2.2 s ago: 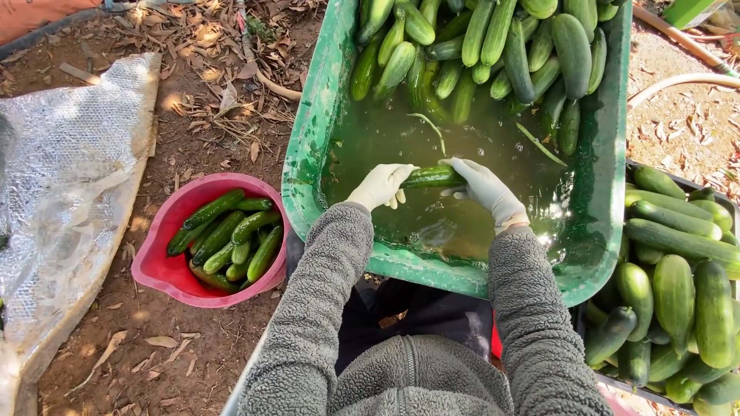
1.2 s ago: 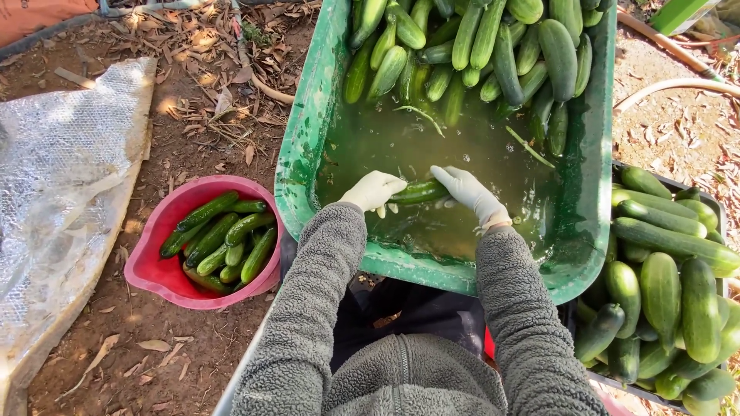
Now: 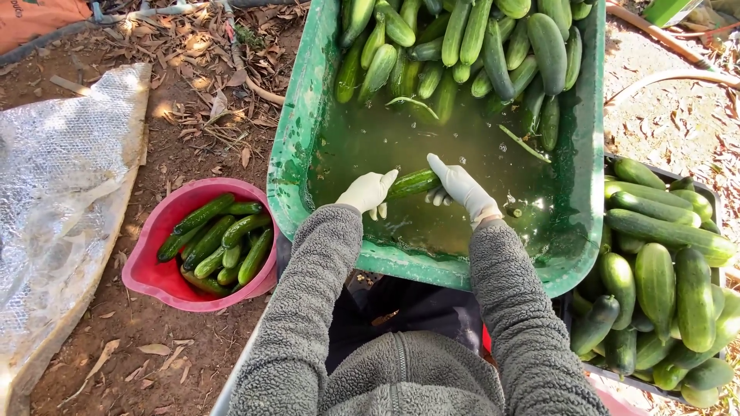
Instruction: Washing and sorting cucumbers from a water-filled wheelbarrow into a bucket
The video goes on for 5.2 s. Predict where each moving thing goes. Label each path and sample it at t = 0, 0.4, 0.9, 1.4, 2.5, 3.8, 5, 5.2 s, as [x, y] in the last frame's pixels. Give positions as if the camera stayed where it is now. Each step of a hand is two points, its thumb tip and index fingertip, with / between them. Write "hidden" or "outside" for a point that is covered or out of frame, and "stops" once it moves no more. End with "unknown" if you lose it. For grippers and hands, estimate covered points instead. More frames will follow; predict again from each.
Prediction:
dark green cucumber: [412, 184] [410, 187] [404, 194] [415, 183] [204, 125] [223, 223] [208, 230] [208, 230]
left hand: [397, 175]/[393, 192] [403, 178]/[396, 191] [402, 229]/[385, 207] [410, 182]/[394, 199] [233, 156]/[215, 144] [216, 229]/[202, 220] [301, 143]/[283, 103] [300, 143]/[283, 102]
right hand: [424, 157]/[423, 183] [421, 158]/[421, 180] [402, 197]/[405, 171] [426, 158]/[425, 172] [433, 155]/[424, 154] [458, 58]/[493, 34] [417, 149]/[442, 111] [413, 162]/[435, 136]

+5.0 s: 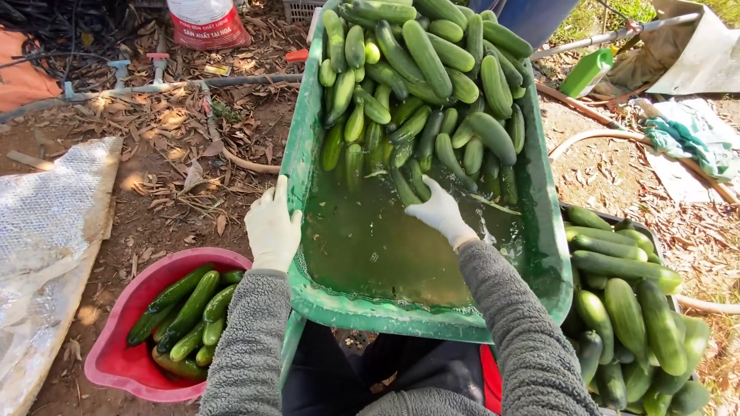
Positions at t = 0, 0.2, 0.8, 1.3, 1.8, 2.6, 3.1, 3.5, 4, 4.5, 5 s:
green cucumber: hidden hidden hidden hidden hidden [399, 226] [405, 242] [405, 238] [411, 239] [407, 230] [401, 239]
left hand: [298, 212]/[282, 176] [297, 212]/[281, 176] [296, 211]/[281, 175] [297, 211]/[281, 174] [294, 211]/[280, 174] [316, 212]/[305, 181] [387, 256]/[390, 224] [391, 244]/[388, 232] [407, 234]/[402, 227] [404, 257]/[393, 228] [378, 255]/[389, 233]
right hand: [406, 211]/[424, 176] [405, 223]/[420, 198] [436, 207]/[449, 194] [419, 127]/[443, 109] [415, 150]/[440, 140] [424, 251]/[421, 224] [418, 231]/[417, 229] [418, 226]/[425, 219] [413, 213]/[434, 204] [451, 196]/[468, 178] [453, 208]/[459, 194]

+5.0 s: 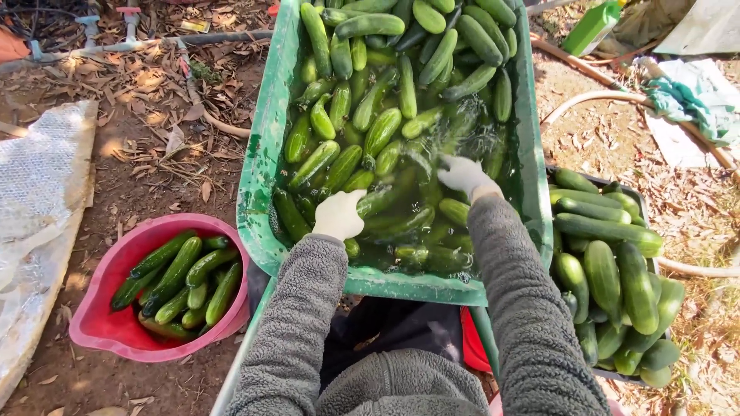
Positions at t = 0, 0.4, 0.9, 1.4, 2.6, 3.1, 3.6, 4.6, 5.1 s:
green cucumber: [378, 202] [382, 220] [353, 217] [353, 217] [353, 217] [353, 217] [353, 217] [353, 217] hidden
left hand: [355, 219]/[367, 197] [354, 222]/[368, 213] [326, 164]/[318, 140] [333, 178]/[327, 153] [340, 192]/[327, 182] [328, 203]/[319, 194] [304, 207]/[304, 195] [327, 207]/[325, 204] [348, 181]/[336, 159]
right hand: [435, 171]/[442, 157] [414, 113]/[424, 100] [379, 127]/[388, 116] [366, 66]/[376, 32] [411, 103]/[416, 86] [415, 169]/[421, 158] [403, 246]/[410, 223] [380, 221]/[379, 199] [364, 202]/[379, 188]

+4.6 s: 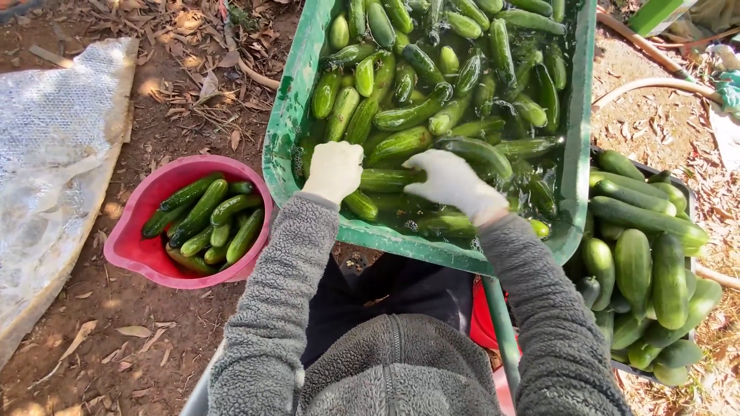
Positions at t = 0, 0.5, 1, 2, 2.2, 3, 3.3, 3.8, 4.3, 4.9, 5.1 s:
plump striped green cucumber: [399, 146] [394, 150] [389, 136] [420, 166] [415, 162] [430, 166] [421, 175] [424, 163] stops
left hand: [356, 168]/[354, 165] [381, 142]/[371, 118] [380, 141]/[381, 133] [422, 185]/[411, 159] [413, 172]/[402, 161] [435, 201]/[424, 168] [418, 164]/[412, 168] [417, 192]/[402, 167] [409, 148]/[411, 172] [428, 199]/[414, 167] [422, 202]/[409, 171]
right hand: [409, 188]/[410, 165] [394, 166]/[411, 154] [387, 184]/[392, 141] [434, 146]/[428, 138] [416, 172]/[416, 141] [443, 134]/[443, 141] [420, 154]/[442, 146] [434, 152]/[457, 134] [412, 160]/[457, 121] [456, 130]/[456, 126] [425, 152]/[455, 132]

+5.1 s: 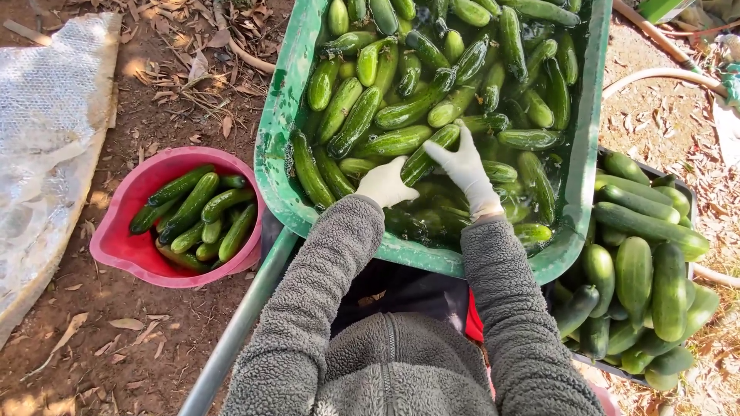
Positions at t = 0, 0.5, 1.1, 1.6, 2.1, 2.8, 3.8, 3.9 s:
plump striped green cucumber: [429, 155] [430, 152] [422, 134] [90, 146] [135, 238] [137, 238] [151, 256] [151, 256]
light green cucumber: hidden hidden hidden hidden hidden [374, 163] [392, 167] [395, 167]
left hand: [422, 198]/[409, 163] [404, 186]/[410, 147] [421, 162]/[407, 125] [163, 158]/[110, 149] [172, 241]/[143, 259] [180, 247]/[123, 248] [336, 141]/[332, 104] [371, 155]/[374, 117]
right hand: [427, 144]/[459, 123] [450, 124]/[458, 129] [468, 118]/[449, 117] [464, 114]/[451, 111] [456, 113]/[446, 107] [389, 168]/[387, 157] [399, 181]/[409, 154] [398, 177]/[407, 158]

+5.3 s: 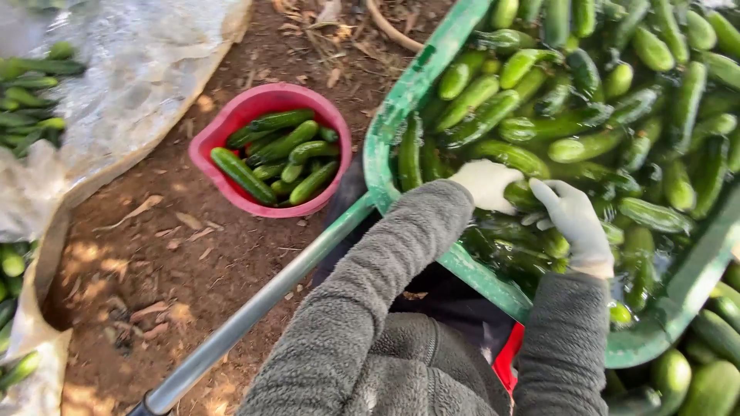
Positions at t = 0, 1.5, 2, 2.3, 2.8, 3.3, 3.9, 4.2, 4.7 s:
light green cucumber: [524, 196] [501, 197] [505, 214] [526, 198] [535, 204] [533, 203] [543, 203] [533, 165] [274, 75]
left hand: [517, 213]/[519, 183] [488, 177]/[481, 169] [537, 180]/[546, 163] [521, 170]/[516, 170] [515, 211]/[509, 203] [517, 203]/[521, 193] [532, 202]/[542, 195] [513, 167]/[531, 140] [267, 91]/[265, 62]
right hand: [528, 181]/[529, 185] [489, 211]/[508, 191] [519, 198]/[515, 183] [507, 200]/[531, 184] [522, 200]/[533, 197] [545, 192]/[544, 193] [553, 190]/[543, 187] [583, 185]/[567, 168] [569, 180]/[568, 166]

